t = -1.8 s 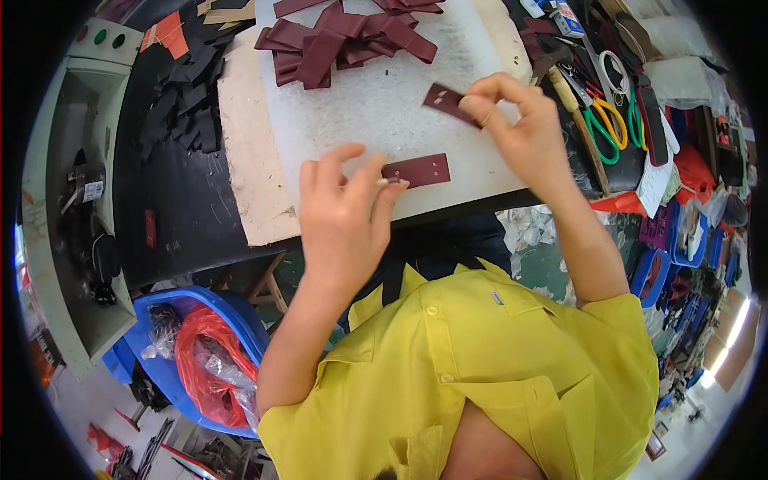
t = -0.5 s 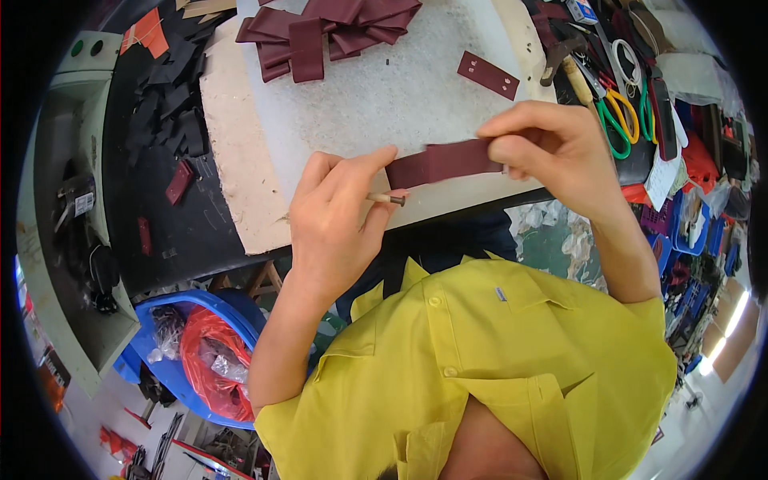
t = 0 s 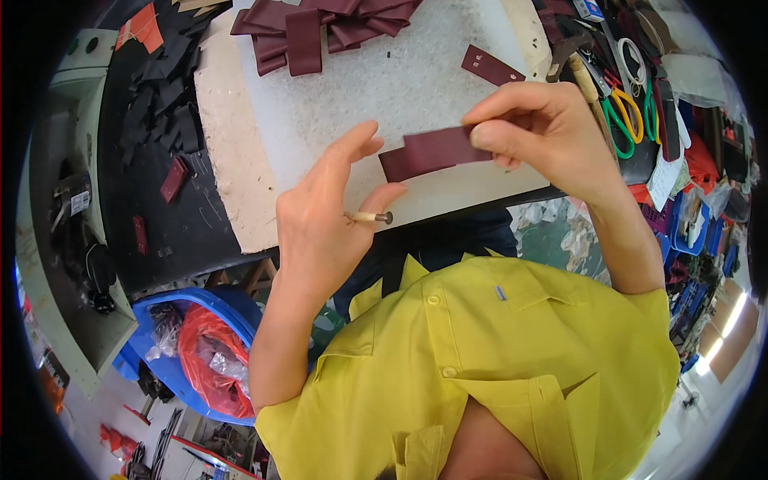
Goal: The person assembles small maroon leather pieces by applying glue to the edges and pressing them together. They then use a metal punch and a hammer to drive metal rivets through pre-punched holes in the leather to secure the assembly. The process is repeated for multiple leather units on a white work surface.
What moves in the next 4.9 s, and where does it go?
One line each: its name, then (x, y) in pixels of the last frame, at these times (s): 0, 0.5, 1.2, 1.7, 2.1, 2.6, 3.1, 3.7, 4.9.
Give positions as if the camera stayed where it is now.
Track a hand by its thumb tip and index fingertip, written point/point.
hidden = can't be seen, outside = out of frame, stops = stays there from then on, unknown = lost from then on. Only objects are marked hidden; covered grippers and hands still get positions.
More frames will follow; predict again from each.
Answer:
metal punch with wrapped shaft: (362, 217) (364, 222) (367, 227) (365, 230) (358, 235) (354, 237) (355, 236) (356, 238) (343, 267)
folded maroon piece: (446, 148) (420, 160) (413, 157) (413, 156) (406, 158) (406, 159) (407, 158) (408, 158) (410, 167)
left hand: (395, 183)/(373, 126) (394, 187)/(362, 136) (383, 187)/(390, 169) (379, 186)/(388, 169) (377, 184)/(387, 170) (373, 187)/(384, 170) (375, 186)/(387, 169) (368, 189)/(384, 166) (383, 207)/(381, 173)
right hand: (475, 132)/(469, 132) (438, 151)/(440, 145) (454, 172)/(455, 158) (499, 144)/(477, 131) (492, 178)/(474, 175) (460, 178)/(465, 172) (458, 183)/(467, 171) (464, 174)/(470, 169) (460, 148)/(442, 127)

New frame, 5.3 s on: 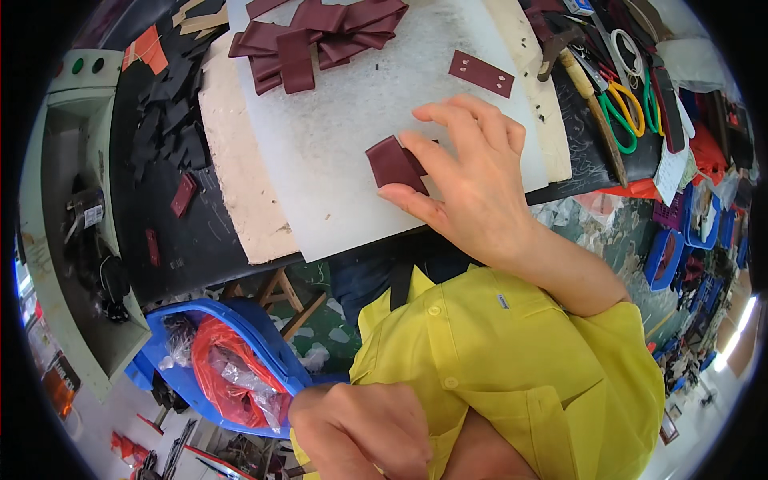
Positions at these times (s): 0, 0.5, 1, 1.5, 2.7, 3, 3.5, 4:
metal punch with wrapped shaft: (332, 284) (322, 299) (313, 315) (356, 329) (341, 298) (374, 314) (357, 298) (387, 306)
folded maroon piece: (395, 167) (407, 196) (402, 238) (415, 250) (427, 264) (425, 252) (433, 264) (424, 249)
left hand: outside outside (388, 252)/(375, 225) (397, 264)/(405, 240) (402, 255)/(399, 228) (403, 253)/(406, 232) (410, 254)/(408, 234) (403, 247)/(403, 230)
right hand: (401, 185)/(411, 150) (420, 206)/(423, 182) (415, 248)/(405, 228) (431, 258)/(420, 242) (447, 237)/(438, 231) (445, 235)/(438, 228) (447, 234)/(446, 231) (442, 230)/(437, 226)

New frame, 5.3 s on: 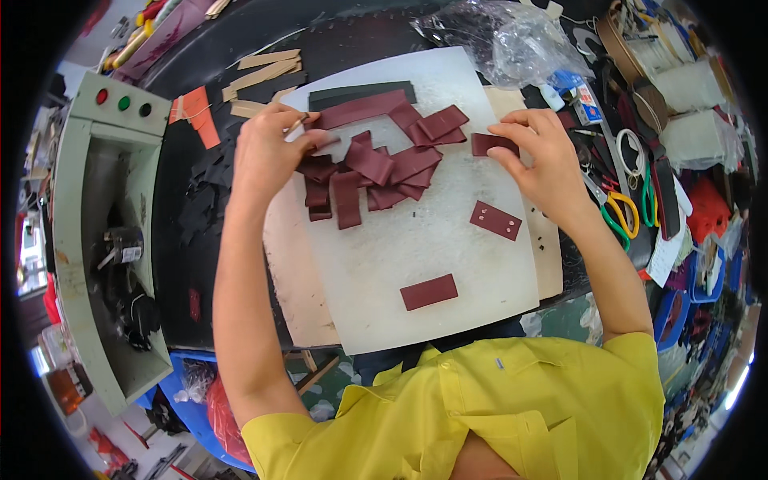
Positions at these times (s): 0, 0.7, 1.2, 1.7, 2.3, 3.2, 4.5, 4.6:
metal punch with wrapped shaft: (295, 125) (270, 169) (244, 226) (355, 314) (259, 349) (305, 290) (333, 278) (334, 277)
folded maroon piece: (494, 145) (497, 143) (497, 143) (497, 143) (496, 143) (494, 143) (446, 120) (446, 120)
long maroon strip: (360, 109) (339, 102) (330, 158) (425, 290) (327, 284) (394, 243) (391, 234) (393, 234)
long maroon strip: hidden hidden (294, 106) (380, 202) (336, 71) (368, 92) stops
small white glue bottle: (551, 96) (551, 96) (557, 93) (564, 90) (558, 112) (558, 112) (582, 111) (591, 114)
left hand: (318, 133)/(306, 118) (296, 113)/(290, 109) (303, 196)/(297, 186) (390, 304)/(389, 301) (287, 322)/(286, 323) (329, 263)/(323, 256) (362, 269)/(348, 259) (366, 267)/(352, 257)
right hand: (497, 147)/(499, 132) (551, 181)/(548, 175) (547, 95)/(559, 91) (564, 93)/(573, 91) (404, 161)/(393, 165) (507, 151)/(510, 134) (578, 107)/(583, 107) (590, 115)/(591, 113)

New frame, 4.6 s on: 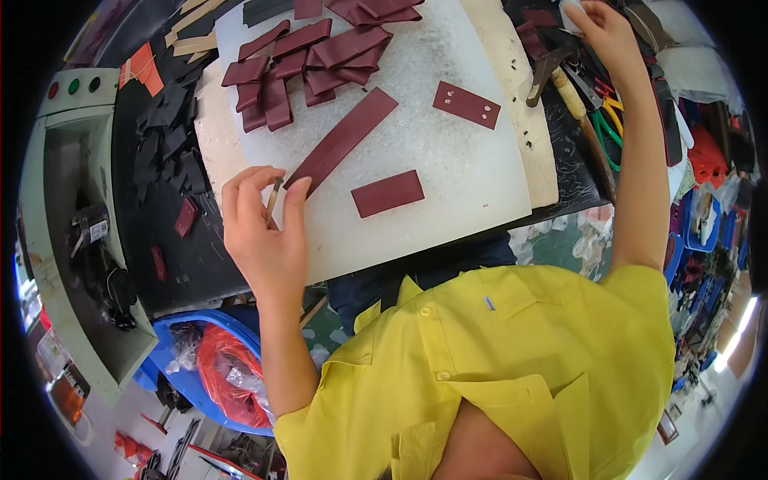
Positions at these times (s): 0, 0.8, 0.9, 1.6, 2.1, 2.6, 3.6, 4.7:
metal punch with wrapped shaft: (272, 199) (268, 202) (267, 198) (269, 231) (368, 235) (375, 234) (330, 232) (376, 249)
long maroon strip: (341, 142) (337, 134) (334, 134) (331, 136) (430, 178) (432, 178) (401, 193) (396, 203)
small white glue bottle: (571, 14) (514, 201) (500, 253) (544, 207) (489, 195) (443, 192) outside hidden
left hand: (309, 183)/(291, 172) (295, 192)/(280, 191) (293, 187)/(279, 185) (294, 198)/(279, 204) (388, 228)/(383, 217) (389, 228)/(386, 215) (351, 229)/(340, 215) (371, 241)/(372, 217)
right hand: (569, 11)/(571, 12) (485, 218)/(489, 190) (474, 257)/(477, 233) (517, 221)/(518, 192) (508, 205)/(504, 184) (493, 212)/(456, 179) outside (447, 224)/(428, 197)

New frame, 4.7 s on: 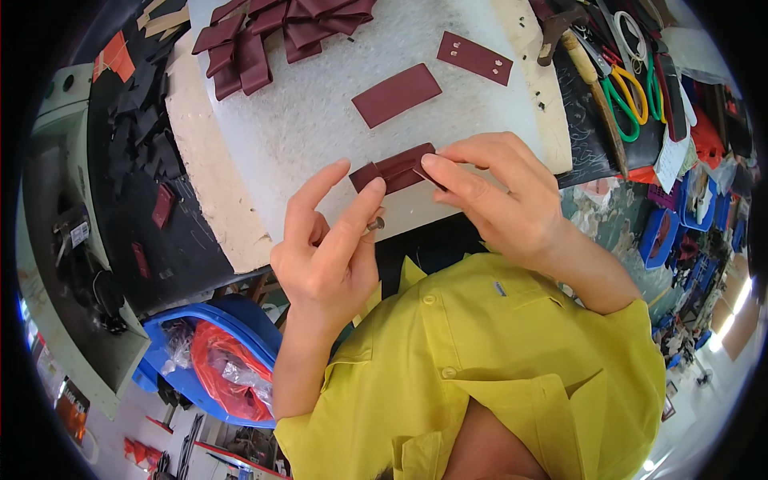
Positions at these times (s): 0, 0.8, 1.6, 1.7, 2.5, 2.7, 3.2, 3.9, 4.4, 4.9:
metal punch with wrapped shaft: (374, 223) (387, 231) (389, 249) (391, 250) (285, 239) (290, 251) (347, 226) (363, 225) (354, 235) (369, 236)
folded maroon piece: (396, 95) (396, 95) (396, 95) (396, 95) (396, 95) (395, 97) (413, 168) (401, 171) stops
long maroon strip: (396, 169) (403, 171) (399, 173) (399, 175) (348, 201) (357, 195) (370, 183) hidden hidden hidden
left hand: (368, 214)/(370, 185) (360, 205)/(379, 175) (372, 227)/(377, 184) (373, 230)/(377, 186) (319, 208)/(317, 188) (327, 219)/(299, 188) (372, 201)/(337, 171) (364, 202)/(361, 181) (363, 205)/(370, 186) (357, 214)/(373, 187)
right hand: (456, 192)/(436, 159) (461, 192)/(417, 160) (443, 197)/(425, 160) (441, 198)/(425, 161) (446, 194)/(432, 173) (444, 73)/(428, 52) (440, 148)/(433, 141) (427, 158)/(433, 142) (443, 182)/(442, 167) (451, 190)/(441, 172)

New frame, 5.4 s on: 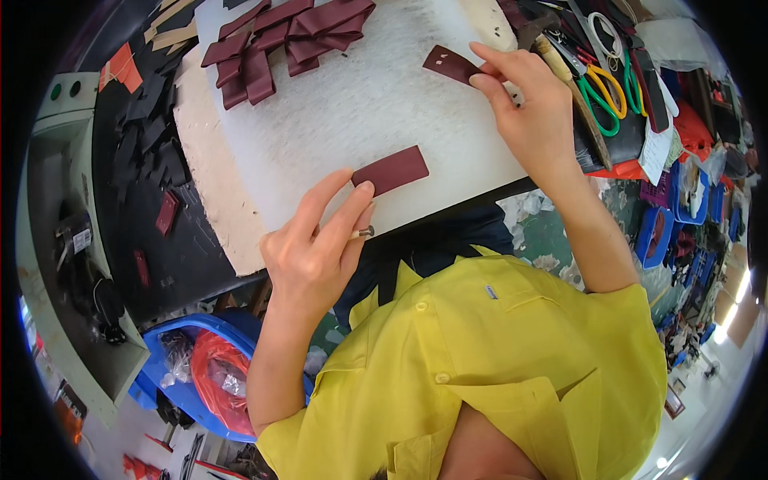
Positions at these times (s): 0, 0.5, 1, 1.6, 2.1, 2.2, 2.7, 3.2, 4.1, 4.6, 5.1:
maroon template with four holes: (456, 67) (390, 172) (387, 175) (388, 172) (389, 172) (387, 170) (387, 172) (395, 173) (400, 169) hidden hidden
metal punch with wrapped shaft: (361, 233) (350, 231) (360, 231) (358, 227) (362, 218) (363, 219) (241, 203) (351, 144) (375, 158) (418, 139) (419, 139)
hammer with wooden handle: (559, 67) (559, 67) (559, 67) (559, 67) (559, 67) (559, 67) (559, 67) (559, 67) (554, 61) (581, 106) (539, 124)
left hand: (352, 214)/(365, 190) (356, 203)/(357, 187) (348, 209)/(365, 190) (351, 209)/(363, 189) (367, 201)/(360, 194) (366, 200)/(359, 194) (253, 192)/(256, 177) (373, 143)/(371, 138) (402, 156)/(387, 166) (424, 151)/(405, 162) (420, 155)/(407, 154)
right hand: (479, 79)/(472, 57) (408, 159)/(410, 153) (406, 161)/(409, 153) (433, 178)/(430, 162) (431, 176)/(434, 165) (430, 174)/(433, 164) (430, 171)/(439, 168) (428, 175)/(437, 166) (550, 66)/(565, 62) (585, 128)/(599, 89) (540, 145)/(566, 134)

